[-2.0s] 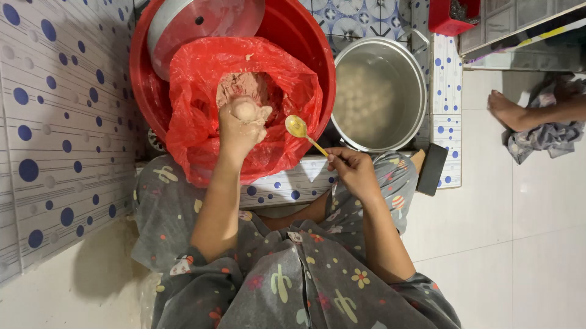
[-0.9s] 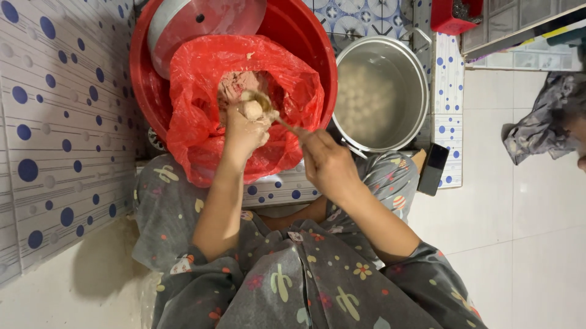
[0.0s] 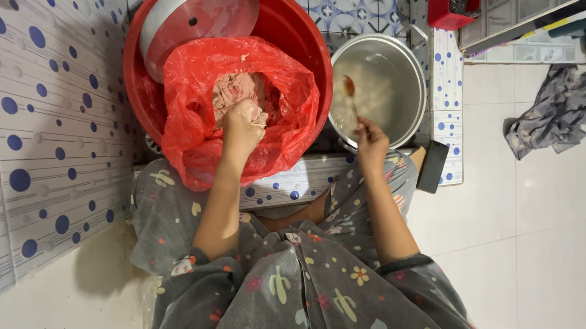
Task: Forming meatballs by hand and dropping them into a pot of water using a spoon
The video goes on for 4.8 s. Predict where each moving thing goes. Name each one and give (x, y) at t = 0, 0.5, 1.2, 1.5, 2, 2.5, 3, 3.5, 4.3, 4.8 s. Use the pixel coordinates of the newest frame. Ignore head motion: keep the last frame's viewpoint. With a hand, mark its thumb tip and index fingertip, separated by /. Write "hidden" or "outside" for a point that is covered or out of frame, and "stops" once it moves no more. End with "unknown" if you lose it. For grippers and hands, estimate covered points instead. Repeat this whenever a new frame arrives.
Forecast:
gold spoon: (353, 101) (290, 139) (311, 132) (310, 130) (312, 127) (278, 112) (285, 103) (269, 111) (352, 108) (283, 130)
handful of meat paste: (252, 114) (268, 119) (246, 112) (245, 110) (250, 110) (249, 113) (250, 114) (251, 122) (251, 116) (253, 126)
left hand: (262, 114)/(259, 116) (287, 115)/(287, 114) (273, 109)/(259, 116) (268, 102)/(263, 97) (270, 104)/(265, 105) (279, 116)/(265, 107) (274, 110)/(269, 103) (279, 127)/(267, 131) (265, 117)/(259, 122) (262, 101)/(253, 116)
right hand: (361, 127)/(357, 119) (311, 149)/(305, 145) (337, 154)/(332, 147) (336, 154)/(331, 147) (337, 152)/(334, 144) (312, 146)/(302, 135) (316, 136)/(308, 126) (306, 142)/(297, 132) (365, 127)/(364, 121) (302, 153)/(297, 147)

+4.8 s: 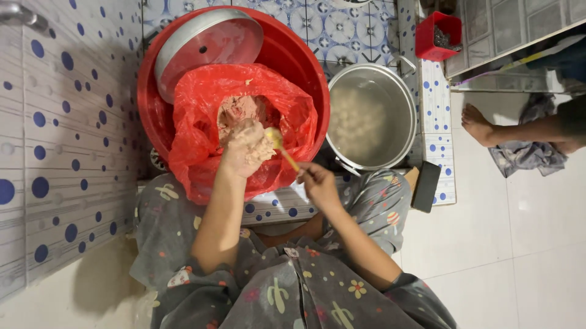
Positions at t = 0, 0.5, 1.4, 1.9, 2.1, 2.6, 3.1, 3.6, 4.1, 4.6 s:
gold spoon: (282, 149) (270, 158) (259, 159) (278, 143) (290, 140) (304, 134) (304, 134) (303, 134) (292, 131) (274, 137)
handful of meat paste: (255, 144) (243, 137) (241, 130) (229, 123) (234, 127) (246, 130) (251, 131) (253, 136) (255, 130) (258, 140)
left hand: (264, 122)/(255, 135) (248, 117)/(242, 124) (224, 114)/(241, 120) (225, 106)/(227, 111) (255, 115)/(245, 113) (267, 128)/(265, 119) (275, 127)/(266, 125) (274, 133)/(266, 138) (282, 134)/(273, 117) (281, 138)/(276, 135)
right hand: (300, 171)/(296, 165) (287, 185)/(281, 174) (291, 181)/(280, 174) (305, 175)/(293, 163) (311, 171)/(305, 158) (320, 165)/(318, 154) (320, 165)/(318, 155) (321, 165)/(319, 155) (318, 163)/(309, 151) (305, 165)/(292, 152)

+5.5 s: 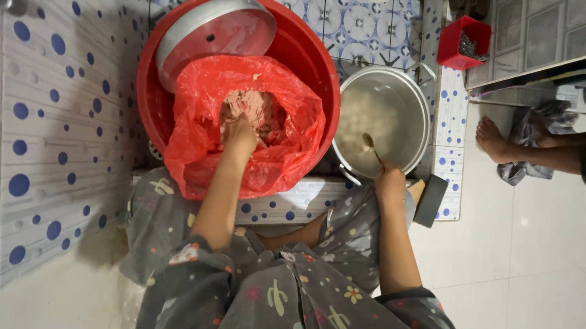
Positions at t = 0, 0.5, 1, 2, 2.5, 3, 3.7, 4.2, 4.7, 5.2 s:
gold spoon: (374, 150) (381, 136) (379, 132) (380, 128) (368, 140) (386, 136) (328, 129) (318, 131) (301, 119) (277, 121)
handful of meat paste: (244, 130) (251, 107) (253, 107) (256, 102) (245, 126) (244, 133) (248, 140) (251, 140) (254, 135) (259, 128)
pale meatball: hidden hidden hidden hidden hidden hidden (234, 117) (237, 116) (248, 111) (257, 113)
left hand: (253, 135)/(243, 118) (259, 100)/(259, 102) (265, 105)/(263, 96) (276, 93)/(269, 106) (248, 107)/(242, 114) (255, 108)/(240, 119) (265, 123)/(250, 125) (266, 121)/(253, 119) (279, 120)/(269, 105) (276, 119)/(274, 117)
right hand: (383, 168)/(381, 161) (388, 161)/(386, 152) (387, 154)/(385, 147) (387, 151)/(387, 142) (377, 157)/(373, 149) (395, 162)/(394, 154) (346, 159)/(343, 148) (338, 160)/(334, 149) (327, 158)/(318, 145) (301, 153)/(292, 141)

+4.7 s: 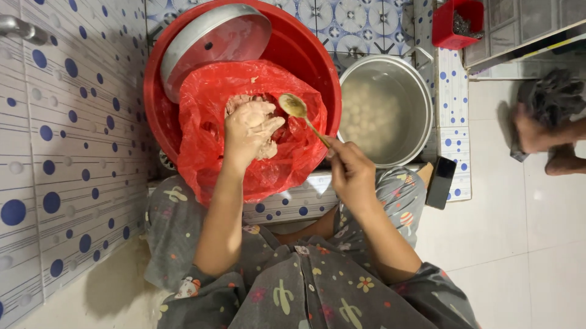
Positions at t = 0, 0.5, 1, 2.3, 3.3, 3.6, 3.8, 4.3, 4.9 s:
gold spoon: (304, 117) (281, 121) (332, 124) (334, 117) (331, 120) (330, 120) (329, 118) (289, 116) (295, 131)
handful of meat paste: (260, 137) (264, 130) (252, 135) (249, 133) (256, 134) (260, 139) (257, 134) (267, 138) (260, 128)
pale meatball: (252, 115) (260, 116) (322, 110) hidden hidden hidden hidden hidden hidden
pale meatball: hidden hidden hidden (233, 113) (242, 116) (246, 117) (249, 113) (260, 118) (280, 117)
left hand: (282, 121)/(271, 107) (279, 120)/(276, 118) (264, 139)/(253, 120) (260, 119)/(244, 125) (268, 104)/(266, 109) (271, 117)/(259, 120) (269, 107)/(262, 109) (288, 123)/(275, 117) (274, 127)/(272, 119)
right hand: (333, 152)/(323, 140) (307, 150)/(297, 139) (351, 146)/(349, 138) (350, 148)/(346, 138) (347, 151)/(344, 141) (345, 151)/(342, 141) (346, 150)/(343, 140) (325, 153)/(312, 139) (325, 156)/(317, 144)

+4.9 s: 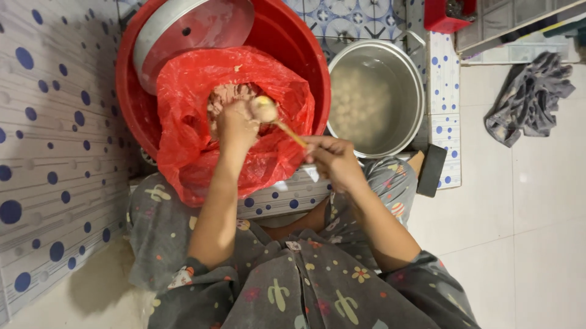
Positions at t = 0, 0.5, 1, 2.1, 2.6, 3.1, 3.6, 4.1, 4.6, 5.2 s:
gold spoon: (279, 124) (355, 102) (283, 149) (308, 125) (310, 124) (310, 124) (291, 116) (270, 127) (351, 108) (287, 149)
handful of meat paste: (244, 121) (245, 127) (254, 124) (248, 129) (247, 128) (251, 135) (253, 135) (251, 128) (253, 122) (254, 131)
pale meatball: hidden hidden hidden hidden hidden (240, 117) (246, 115) (255, 118) (342, 98) hidden
left hand: (258, 119)/(256, 110) (257, 109)/(248, 118) (251, 93)/(241, 89) (262, 103)/(258, 106) (256, 102)/(252, 113) (264, 118)/(253, 121) (277, 119)/(265, 103) (264, 128)/(260, 121) (262, 113)/(254, 121) (246, 93)/(241, 111)
right hand: (312, 150)/(303, 137) (364, 127)/(362, 118) (303, 164)/(296, 157) (332, 151)/(325, 141) (332, 150)/(326, 140) (334, 150)/(328, 140) (324, 155)/(313, 142) (302, 154)/(291, 143) (364, 130)/(362, 122) (304, 163)/(300, 158)

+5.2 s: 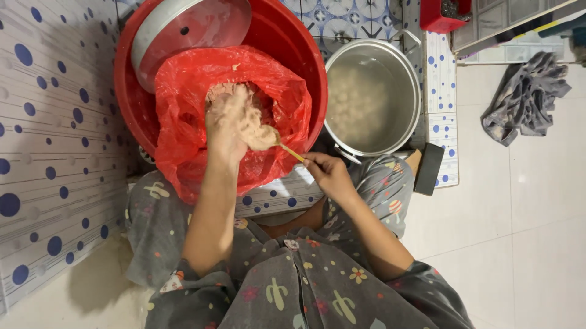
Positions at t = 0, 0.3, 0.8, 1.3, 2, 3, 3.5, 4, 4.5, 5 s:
gold spoon: (284, 147) (289, 141) (306, 125) (306, 124) (306, 123) (267, 125) (345, 109) (302, 130) (292, 143) (310, 129)
handful of meat paste: (251, 128) (262, 122) (249, 131) (253, 138) (253, 139) (250, 127) (248, 122) (251, 135) (257, 124) (241, 115)
pale meatball: hidden hidden (238, 108) (239, 118) (240, 118) (251, 116) (334, 94) hidden hidden hidden
left hand: (242, 90)/(237, 108) (284, 116)/(271, 108) (267, 112)/(249, 107) (267, 120)/(256, 127) (272, 122)/(261, 124) (266, 125)/(261, 118) (262, 118)/(255, 120) (259, 109)/(244, 121) (284, 132)/(272, 118) (278, 114)/(254, 115)
right hand: (301, 161)/(296, 156) (305, 155)/(297, 148) (329, 151)/(324, 144) (327, 149)/(323, 142) (329, 149)/(324, 141) (299, 152)/(288, 142) (354, 129)/(351, 128) (326, 153)/(322, 145) (314, 156)/(308, 150) (337, 153)/(331, 145)

